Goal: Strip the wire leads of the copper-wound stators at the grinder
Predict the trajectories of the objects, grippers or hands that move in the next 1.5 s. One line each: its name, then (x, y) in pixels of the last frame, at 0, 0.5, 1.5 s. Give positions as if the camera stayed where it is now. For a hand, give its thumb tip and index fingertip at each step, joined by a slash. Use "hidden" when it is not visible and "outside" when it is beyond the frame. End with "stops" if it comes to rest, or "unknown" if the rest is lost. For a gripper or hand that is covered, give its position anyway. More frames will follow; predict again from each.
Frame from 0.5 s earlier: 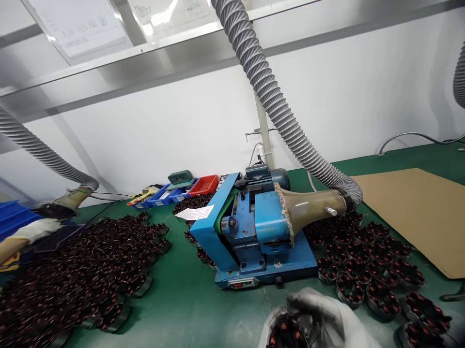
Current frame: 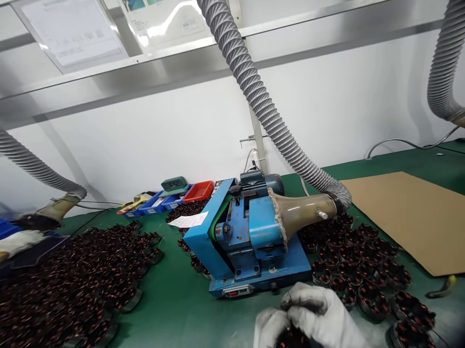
black copper-wound stator: (294, 339) (275, 298) (273, 289)
right hand: (287, 311)/(285, 302) (270, 296)/(269, 275) (271, 281)/(269, 269)

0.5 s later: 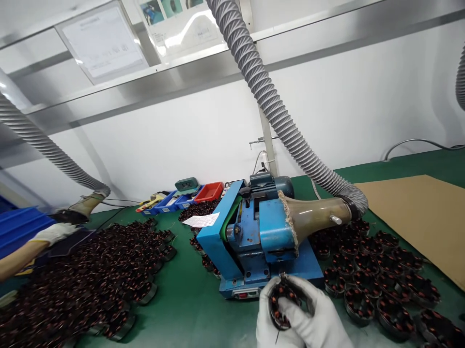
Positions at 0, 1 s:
black copper-wound stator: (286, 304) (284, 294)
left hand: (290, 299)/(278, 282) (284, 286)/(278, 276)
right hand: (281, 301)/(279, 279) (282, 285)/(279, 273)

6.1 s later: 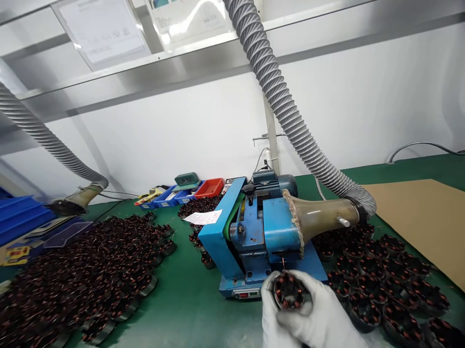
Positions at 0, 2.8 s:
black copper-wound stator: (289, 292) (287, 306)
right hand: (282, 304)/(280, 278) (290, 276)/(286, 280)

